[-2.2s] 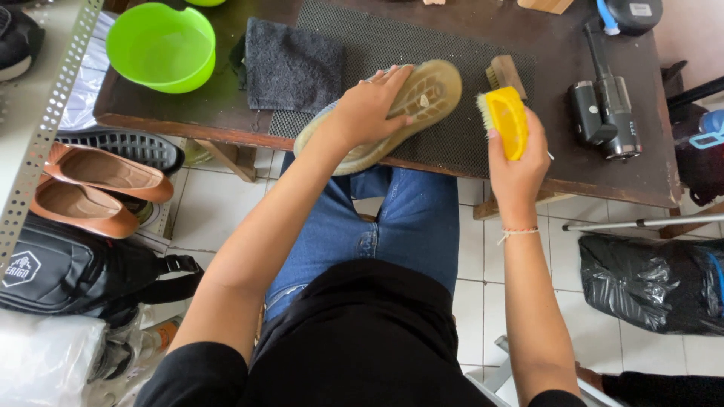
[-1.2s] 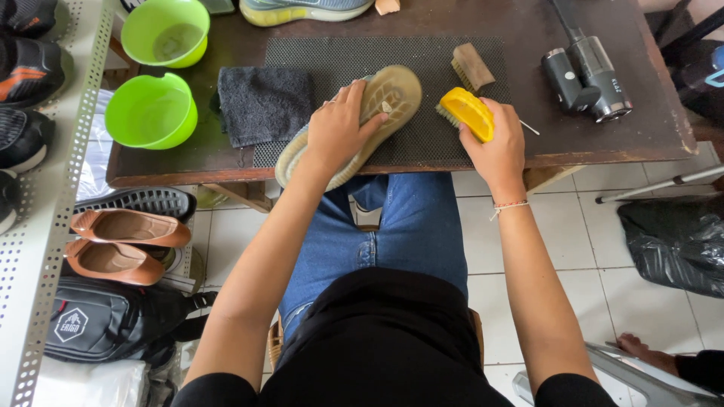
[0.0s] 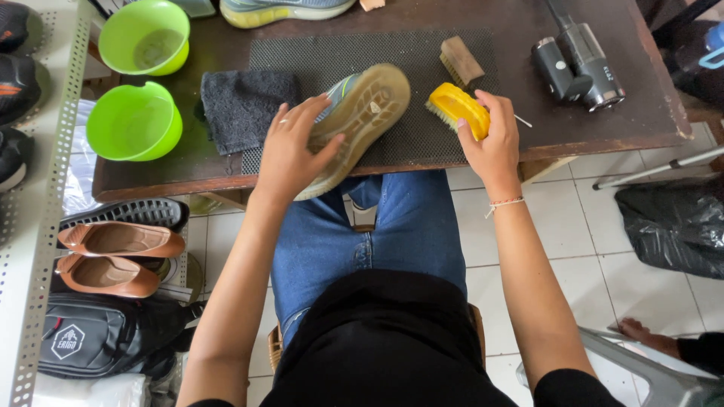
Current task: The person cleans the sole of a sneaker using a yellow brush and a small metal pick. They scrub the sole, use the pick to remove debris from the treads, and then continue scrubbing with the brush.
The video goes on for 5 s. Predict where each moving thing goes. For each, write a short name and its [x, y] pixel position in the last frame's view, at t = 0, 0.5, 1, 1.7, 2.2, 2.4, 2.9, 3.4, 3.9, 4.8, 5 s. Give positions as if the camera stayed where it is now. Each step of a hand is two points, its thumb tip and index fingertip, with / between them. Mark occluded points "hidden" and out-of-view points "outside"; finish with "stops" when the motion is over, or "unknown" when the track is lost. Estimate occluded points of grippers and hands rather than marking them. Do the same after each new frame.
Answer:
blue-gray sneaker with tan sole: [346, 127] [332, 132] [326, 135] [317, 139] stops
small wooden brush: [460, 61] [457, 60] [440, 67] [414, 105] [400, 117] [403, 117] [403, 122] [401, 136] [395, 148] [394, 159] [384, 150]
left hand: [345, 138]/[330, 101] [314, 203]/[273, 138] stops
right hand: [462, 119]/[478, 93] [457, 59]/[464, 44] [419, 81]/[420, 40] [390, 117]/[386, 83] [377, 133]/[370, 101] [378, 126]/[372, 91] [381, 131]/[377, 97] [374, 150]/[380, 116] [367, 162]/[375, 141] [365, 173]/[373, 149] [354, 167]/[360, 141]

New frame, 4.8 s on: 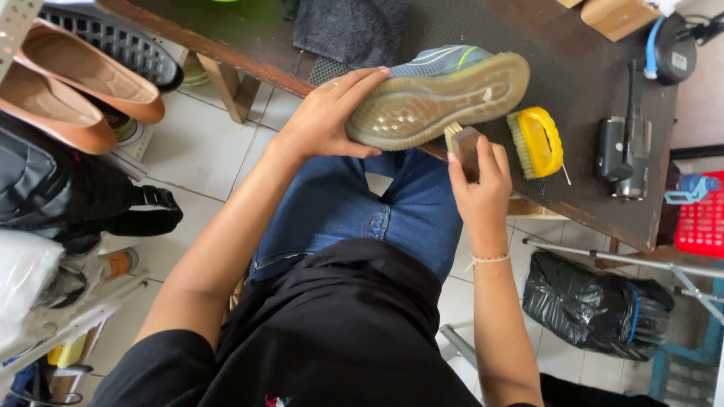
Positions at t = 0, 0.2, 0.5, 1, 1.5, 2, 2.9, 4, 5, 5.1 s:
small wooden brush: [464, 150] [461, 138] [467, 149] [463, 149] [453, 149] [442, 153] [425, 158] [528, 127] [511, 130] [536, 123]
right hand: [454, 154]/[477, 136] [451, 143]/[475, 122] [459, 154]/[480, 133] [456, 154]/[476, 133] [447, 155]/[466, 134] [434, 158]/[455, 138] [415, 162]/[439, 141] [516, 131]/[548, 109] [501, 131]/[528, 119] [525, 125]/[554, 110]

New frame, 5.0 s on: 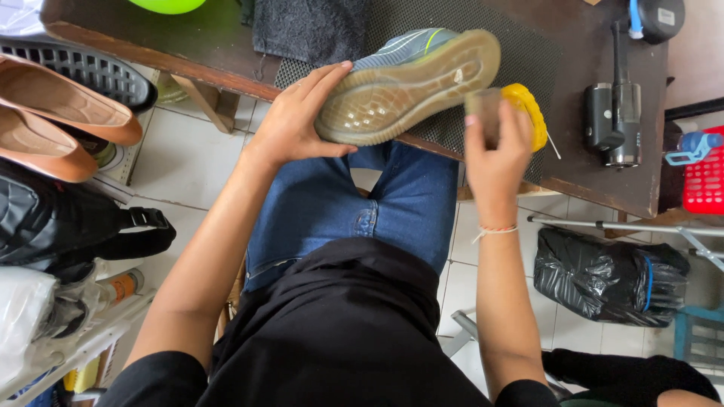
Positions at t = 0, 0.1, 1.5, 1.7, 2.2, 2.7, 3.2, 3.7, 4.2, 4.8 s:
small wooden brush: [484, 114] [510, 104] [408, 137] [499, 77] [474, 86] [502, 71] [481, 59] [435, 78] [441, 86] [504, 54]
right hand: [474, 116]/[500, 100] [499, 107]/[526, 88] [397, 142]/[412, 119] [488, 81]/[513, 58] [466, 87]/[489, 68] [492, 74]/[519, 52] [474, 61]/[499, 38] [422, 81]/[449, 56] [429, 93]/[454, 69] [493, 58]/[516, 38]

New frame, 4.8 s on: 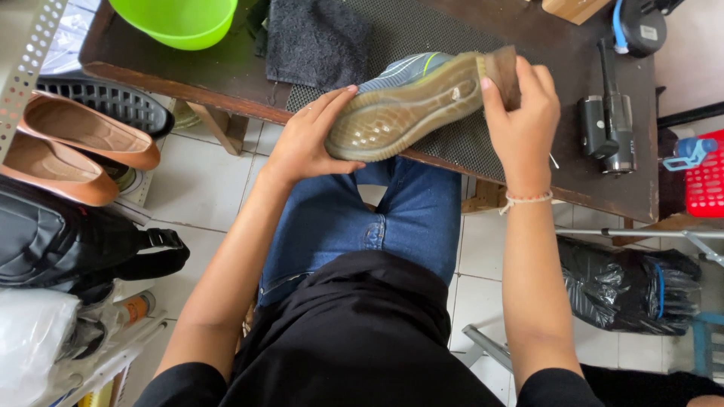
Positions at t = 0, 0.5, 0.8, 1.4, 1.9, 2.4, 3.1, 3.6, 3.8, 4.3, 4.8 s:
small wooden brush: [498, 76] [492, 75] [506, 81] [493, 73] [495, 87] [469, 112] [482, 112] [486, 109] [439, 132] [442, 137] [413, 151]
right hand: [488, 79]/[508, 61] [482, 80]/[503, 63] [497, 85]/[514, 75] [483, 77]/[503, 60] [484, 89]/[507, 68] [459, 118]/[480, 98] [476, 115]/[495, 97] [478, 113]/[498, 94] [429, 131]/[447, 115] [432, 138]/[453, 121] [406, 153]/[424, 133]

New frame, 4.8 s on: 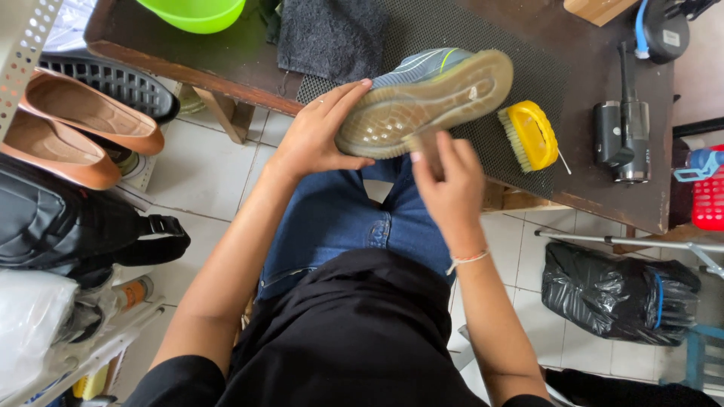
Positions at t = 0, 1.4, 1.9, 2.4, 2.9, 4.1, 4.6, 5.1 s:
small wooden brush: [425, 150] [502, 91] [493, 94] [453, 104] [423, 101] [431, 106] [495, 111] [448, 135]
right hand: [418, 153]/[438, 133] [499, 98]/[507, 74] [504, 105]/[503, 77] [459, 113]/[459, 83] [428, 113]/[426, 82] [434, 116]/[440, 86] [494, 119]/[517, 95] [444, 140]/[464, 111]

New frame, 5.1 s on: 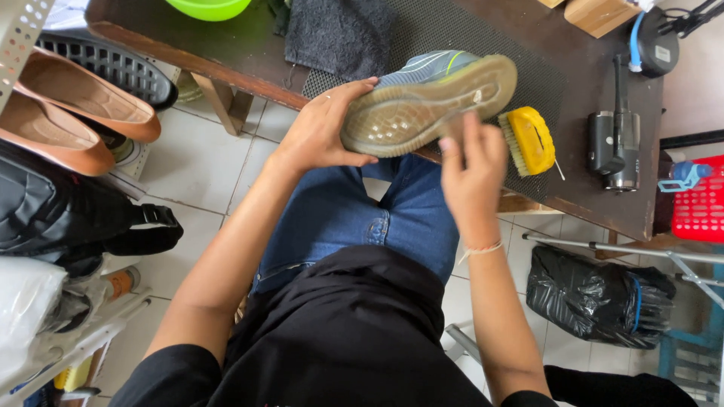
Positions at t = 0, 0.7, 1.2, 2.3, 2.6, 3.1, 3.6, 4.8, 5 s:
blue-gray sneaker with tan sole: [428, 104] [428, 103] [428, 104] [430, 105] [429, 105] [429, 105] [433, 103] [448, 101] [443, 100]
yellow scrub brush: [527, 140] [527, 140] [527, 140] [527, 140] [527, 140] [527, 140] [527, 140] [556, 137] [576, 141]
small wooden brush: [452, 135] [383, 161] [377, 170] [419, 157] [450, 141] [452, 140] [561, 159] [591, 151] [591, 151]
left hand: [379, 162]/[371, 85] [374, 159]/[369, 87] [379, 165]/[371, 87] [378, 164]/[371, 87] [377, 163]/[371, 88] [378, 164]/[371, 87] [383, 163]/[375, 86] [433, 149]/[459, 112] [402, 156]/[422, 81]
right hand: [448, 140]/[470, 112] [375, 165]/[391, 141] [369, 176]/[383, 150] [409, 163]/[428, 138] [443, 146]/[462, 123] [444, 145]/[465, 122] [551, 163]/[581, 143] [519, 149]/[546, 130] [529, 147]/[564, 129]

